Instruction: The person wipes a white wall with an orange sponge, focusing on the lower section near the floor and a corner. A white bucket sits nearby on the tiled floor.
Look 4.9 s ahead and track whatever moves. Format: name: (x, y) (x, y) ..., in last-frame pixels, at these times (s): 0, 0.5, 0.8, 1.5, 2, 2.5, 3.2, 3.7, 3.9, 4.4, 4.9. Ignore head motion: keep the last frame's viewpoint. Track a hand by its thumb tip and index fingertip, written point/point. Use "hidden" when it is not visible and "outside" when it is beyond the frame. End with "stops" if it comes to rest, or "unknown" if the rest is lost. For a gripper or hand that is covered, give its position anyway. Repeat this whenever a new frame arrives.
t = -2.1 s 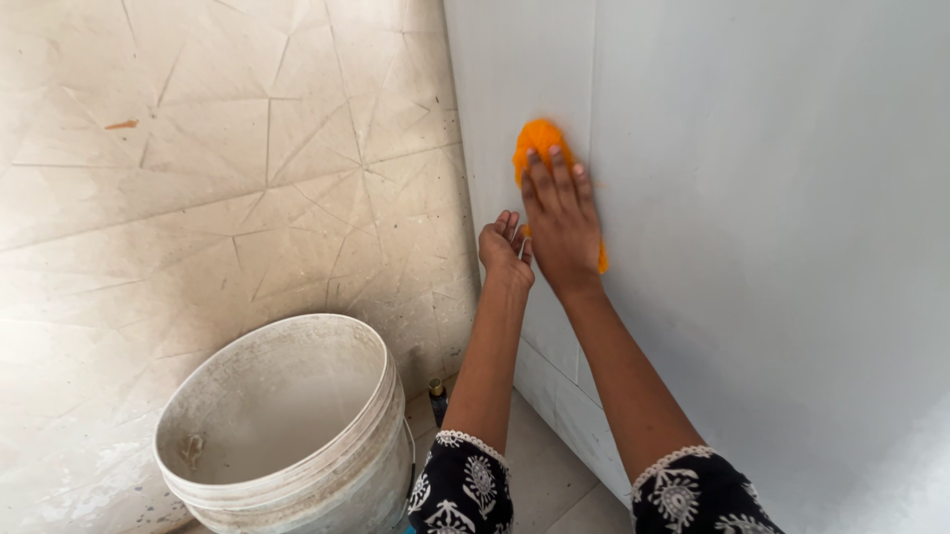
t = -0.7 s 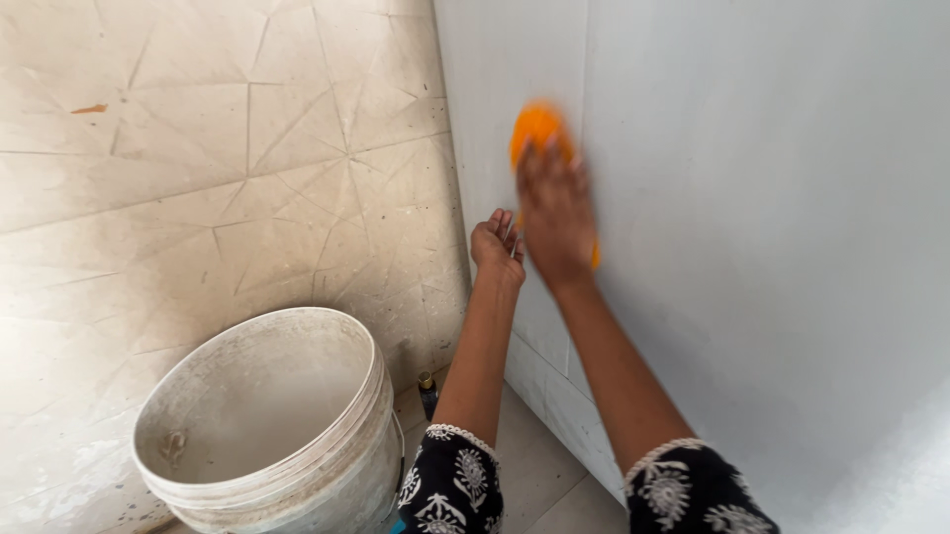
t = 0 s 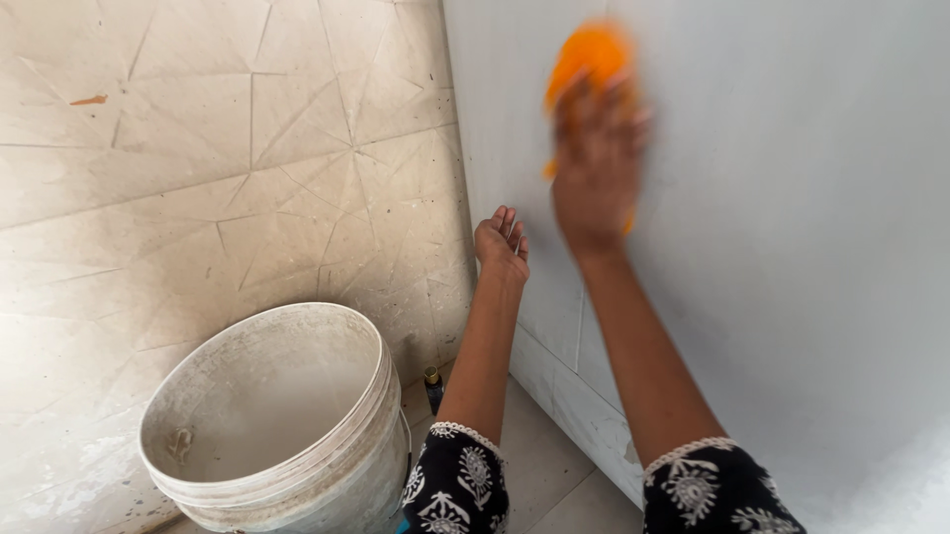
orange mesh sponge: (592, 101) (609, 92) (576, 136) (623, 70) (748, 12) (551, 182) (560, 160) (549, 156) (555, 169) (534, 215) (539, 207)
left hand: (495, 223)/(505, 206) (496, 220)/(507, 205) (491, 223)/(503, 209) (501, 219)/(511, 202) (502, 232)/(514, 215) (506, 234)/(518, 216) (507, 194)/(507, 165) (518, 166)/(524, 125) (565, 172)/(528, 143) (523, 208)/(497, 191) (529, 207)/(506, 181)
right hand: (582, 140)/(579, 89) (600, 126)/(591, 84) (567, 165)/(555, 126) (617, 118)/(612, 61) (716, 48)/outside (535, 209)/(530, 168) (535, 182)/(534, 152) (538, 158)/(524, 144) (581, 100)/(562, 76) (613, 111)/(593, 88) (615, 113)/(594, 100)

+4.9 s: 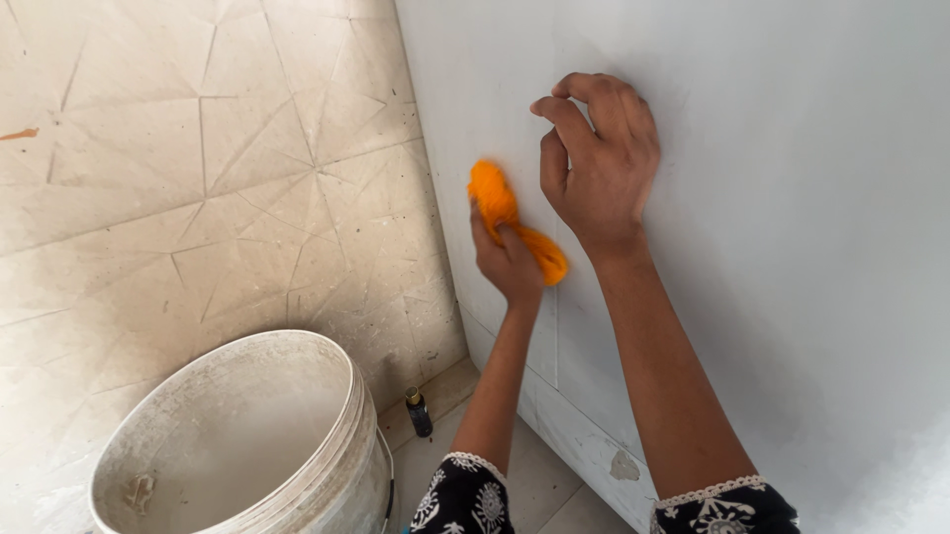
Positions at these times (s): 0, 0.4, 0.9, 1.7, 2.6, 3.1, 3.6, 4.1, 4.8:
orange mesh sponge: (509, 221) (514, 217) (510, 249) (539, 289) (541, 325) (511, 342) (496, 319) (464, 226) (536, 177)
left hand: (498, 221)/(473, 195) (497, 214)/(485, 192) (485, 247)/(476, 237) (523, 287)/(504, 271) (528, 321)/(507, 309) (497, 342)/(491, 343) (483, 314)/(479, 310) (457, 221)/(461, 209) (538, 178)/(507, 147)
right hand: (568, 125)/(544, 113) (566, 127)/(543, 121) (566, 125)/(543, 121) (574, 136)/(548, 131) (566, 146)/(538, 144) (555, 149)/(534, 150) (538, 163)/(521, 163) (498, 240)/(497, 241) (492, 340)/(490, 340)

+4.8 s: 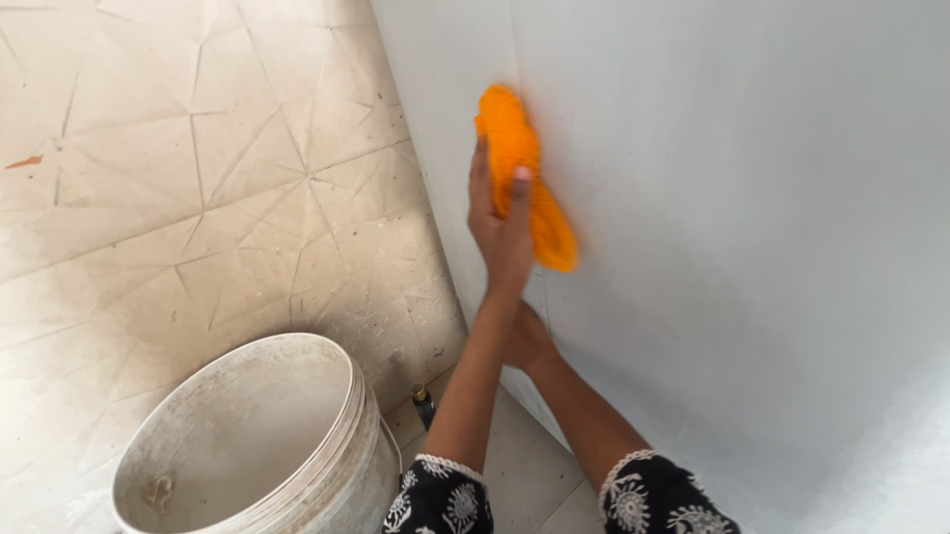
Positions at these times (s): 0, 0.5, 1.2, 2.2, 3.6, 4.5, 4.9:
orange mesh sponge: (520, 172) (700, 206) (609, 166) (634, 164) (876, 228) (868, 215) (577, 141)
left hand: (520, 173)/(489, 143) (681, 247)/(681, 193) (632, 197)/(588, 149) (659, 207)/(610, 151) (865, 309)/(892, 253) (894, 294)/(915, 219) (598, 167)/(544, 127)
right hand: (493, 336)/(491, 336) (502, 341)/(502, 346) (503, 341)/(505, 349) stops

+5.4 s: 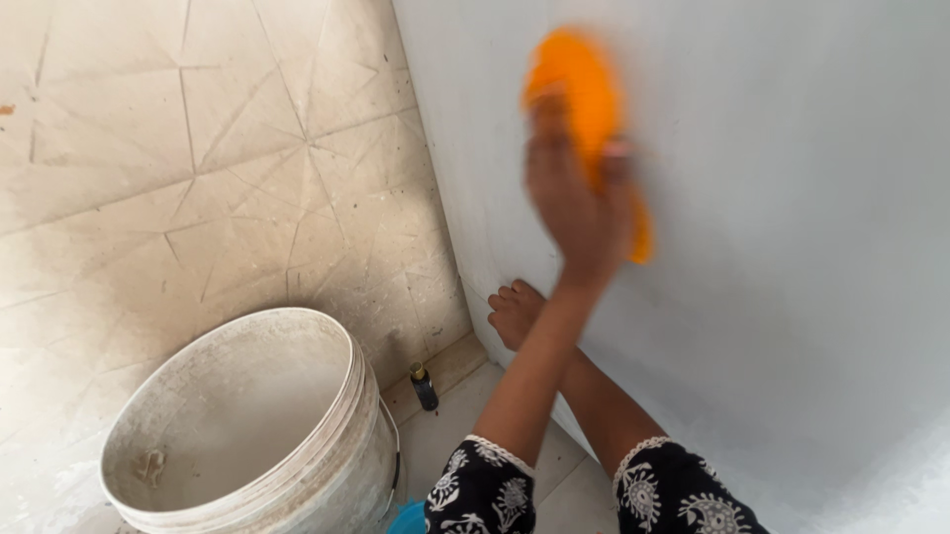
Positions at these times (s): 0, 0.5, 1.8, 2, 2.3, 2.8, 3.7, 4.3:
orange mesh sponge: (592, 126) (576, 153) (576, 155) (576, 157) (602, 151) (560, 167) (576, 157) (619, 145)
left hand: (618, 147)/(559, 102) (584, 167)/(539, 133) (589, 163)/(537, 129) (586, 162)/(540, 120) (623, 167)/(569, 118) (576, 167)/(525, 137) (590, 159)/(539, 124) (630, 176)/(592, 126)

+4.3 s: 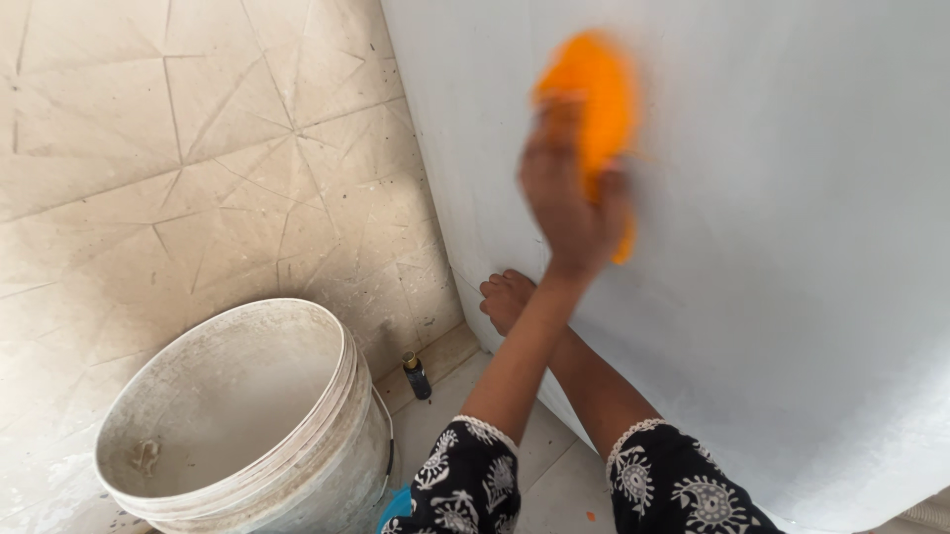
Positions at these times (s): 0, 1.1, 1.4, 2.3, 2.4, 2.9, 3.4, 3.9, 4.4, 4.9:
orange mesh sponge: (598, 128) (672, 123) (491, 174) (474, 111) (486, 106) (549, 78) (522, 102) (533, 110) (505, 53) outside
left hand: (610, 159)/(572, 108) (668, 173)/(644, 104) (493, 164)/(460, 152) (447, 122)/(458, 115) (452, 118)/(462, 111) (431, 129)/(434, 117) (509, 275)/(503, 267) (526, 312)/(517, 309) (391, 139)/(362, 129) (516, 76)/(485, 19)
right hand: (500, 314)/(499, 317) (502, 316)/(501, 319) (489, 309)/(490, 306) (450, 173)/(491, 109) (445, 175)/(494, 104) (512, 85)/(572, 62) (490, 125)/(543, 96) (506, 128)/(548, 110) (520, 67)/(530, 30) outside

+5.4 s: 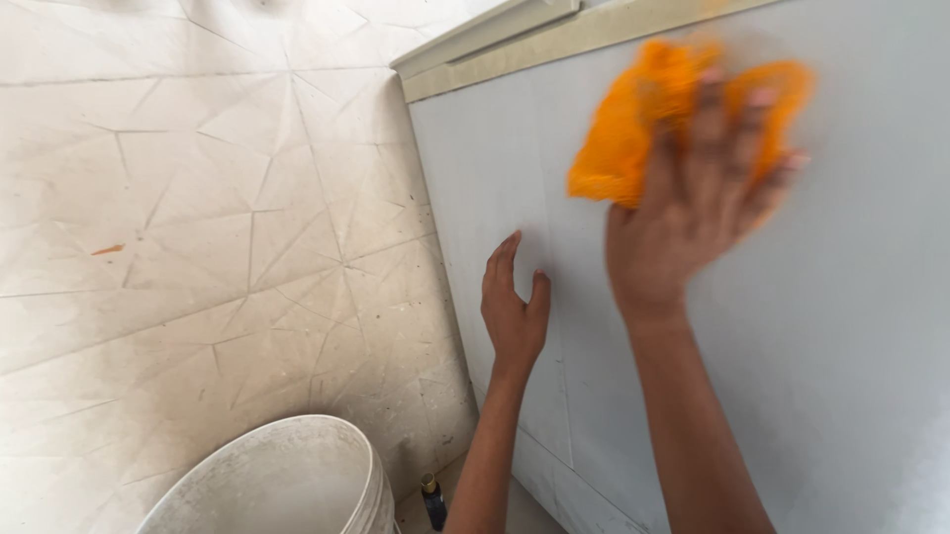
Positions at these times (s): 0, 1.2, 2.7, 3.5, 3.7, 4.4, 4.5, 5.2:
orange mesh sponge: (683, 131) (539, 233) (498, 313) (499, 377) (501, 350) (502, 399) (496, 372) (537, 374)
left hand: (538, 273)/(516, 237) (508, 285)/(487, 236) (516, 304)/(477, 295) (495, 358)/(479, 365) (504, 337)/(482, 340) (516, 391)/(492, 400) (511, 364)/(486, 370) (567, 393)/(533, 361)
right hand: (657, 158)/(654, 133) (523, 252)/(521, 216) (574, 230)/(552, 209) (565, 241)/(546, 232) (563, 244)/(544, 236) (563, 243)/(542, 236) (564, 246)/(542, 239) (564, 247)/(547, 245)

